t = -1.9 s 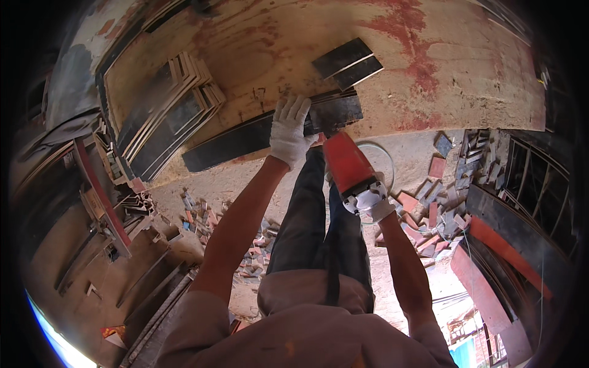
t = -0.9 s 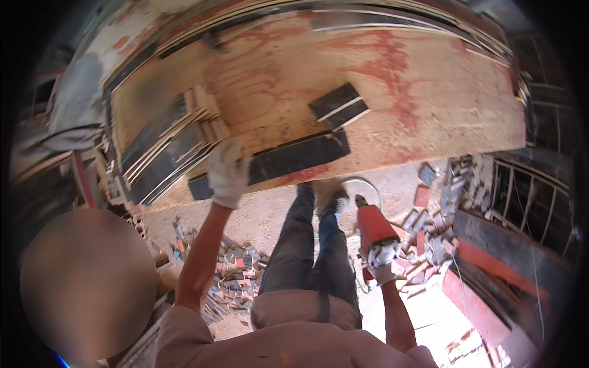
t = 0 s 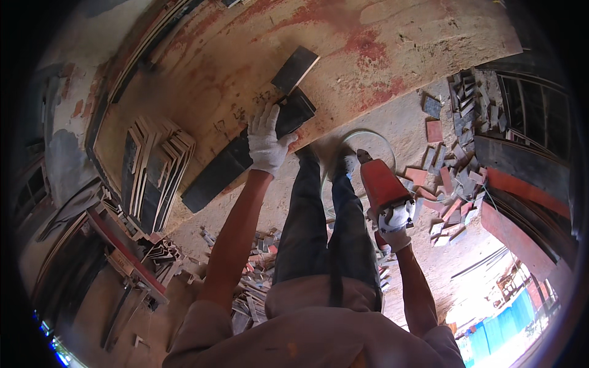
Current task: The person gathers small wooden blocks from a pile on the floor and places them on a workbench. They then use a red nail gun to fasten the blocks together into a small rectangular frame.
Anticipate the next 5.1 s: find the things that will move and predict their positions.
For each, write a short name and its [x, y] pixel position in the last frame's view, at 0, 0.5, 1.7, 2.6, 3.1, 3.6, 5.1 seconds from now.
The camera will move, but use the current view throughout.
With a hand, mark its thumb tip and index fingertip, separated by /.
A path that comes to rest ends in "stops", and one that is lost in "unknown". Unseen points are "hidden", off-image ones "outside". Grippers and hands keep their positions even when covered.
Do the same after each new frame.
red nail gun: [382, 186] [373, 180] [343, 145] [312, 159] [347, 165] [384, 178] [366, 169]
long black board: [244, 154] [244, 154] [244, 154] [244, 154] [238, 160] [151, 205] hidden
small black wooden block: [286, 116] [290, 112] [291, 112] [291, 114] [286, 117] [160, 170] hidden
small black wooden block: [295, 70] [295, 70] [295, 70] [295, 70] [295, 70] [295, 70] [290, 109]
left hand: [294, 136]/[275, 106] [294, 132]/[276, 104] [295, 131]/[277, 103] [283, 143]/[262, 117] [282, 148]/[259, 120] [170, 192]/[144, 178] [292, 125]/[278, 101]
right hand: [374, 218]/[377, 212] [367, 220]/[366, 208] [363, 169]/[351, 158] [337, 166]/[324, 154] [355, 187]/[352, 171] [382, 209]/[382, 192] [363, 209]/[364, 192]

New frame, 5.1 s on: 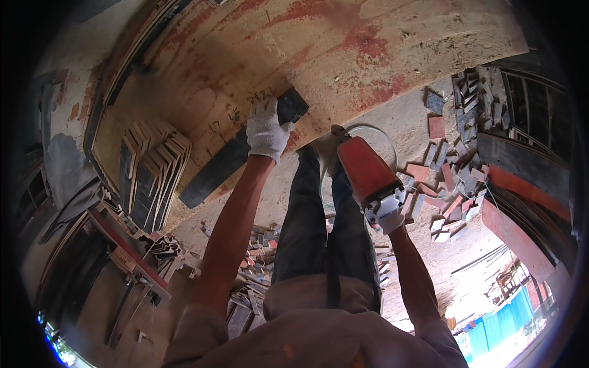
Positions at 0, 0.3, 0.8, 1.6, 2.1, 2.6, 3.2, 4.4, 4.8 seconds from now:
red nail gun: [365, 169] [350, 152] [346, 158] [341, 157] [314, 162] [326, 161] [342, 43] stops
long black board: [238, 151] [238, 151] [238, 151] [238, 151] [238, 151] [241, 162] [220, 192] hidden hidden
small black wooden block: [287, 108] [288, 107] [295, 116] [293, 116] [295, 117] [287, 120] [260, 156] hidden hidden
stack of long black boards: [153, 173] [153, 173] [153, 173] [153, 173] [153, 173] [153, 173] [153, 173] [166, 190] [174, 193]
left hand: [289, 124]/[274, 99] [292, 125]/[276, 100] [296, 132]/[282, 106] [297, 130]/[284, 105] [281, 143]/[267, 121] [284, 145]/[263, 121] [234, 192]/[213, 169] [153, 213]/[166, 206] [169, 216]/[180, 209]
right hand: [362, 208]/[362, 192] [354, 180]/[355, 163] [358, 176]/[356, 165] [356, 173]/[352, 163] [332, 179]/[327, 158] [354, 168]/[344, 168] [320, 92]/[318, 71] [142, 203]/[150, 185] [149, 207]/[147, 189]

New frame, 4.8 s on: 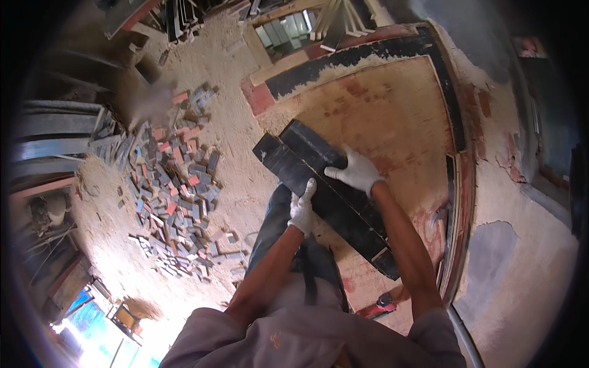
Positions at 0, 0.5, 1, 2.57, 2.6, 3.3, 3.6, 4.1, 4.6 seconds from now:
stack of long black boards: [331, 195] [347, 203] [342, 201] [319, 210] [316, 210] [307, 212] [306, 207] [229, 172] [150, 75]
left hand: [306, 180]/[300, 176] [275, 114]/[283, 112] [280, 124]/[282, 121] [221, 159]/[238, 164] [218, 160]/[234, 163] [213, 164]/[224, 162] [217, 165]/[229, 165] [154, 146]/[162, 142] [101, 97]/[113, 100]
right hand: [334, 170]/[346, 149] [420, 252]/[406, 241] [395, 240]/[382, 235] [399, 213]/[386, 209] [397, 211]/[383, 207] [389, 210]/[373, 207] [391, 213]/[376, 209] [355, 162]/[347, 167] [259, 28]/[263, 42]

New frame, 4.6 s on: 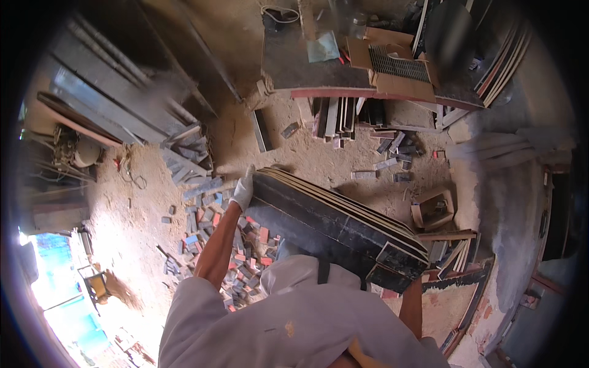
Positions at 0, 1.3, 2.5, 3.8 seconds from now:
stack of long black boards: [336, 228] [290, 59] stops
left hand: [246, 170]/[255, 178] [246, 31]/[242, 40] [239, 106]/[238, 104] [290, 140]/[288, 138]
right hand: [423, 245]/[414, 245] [359, 100]/[354, 110] [226, 221]/[231, 222] [222, 257]/[226, 263]

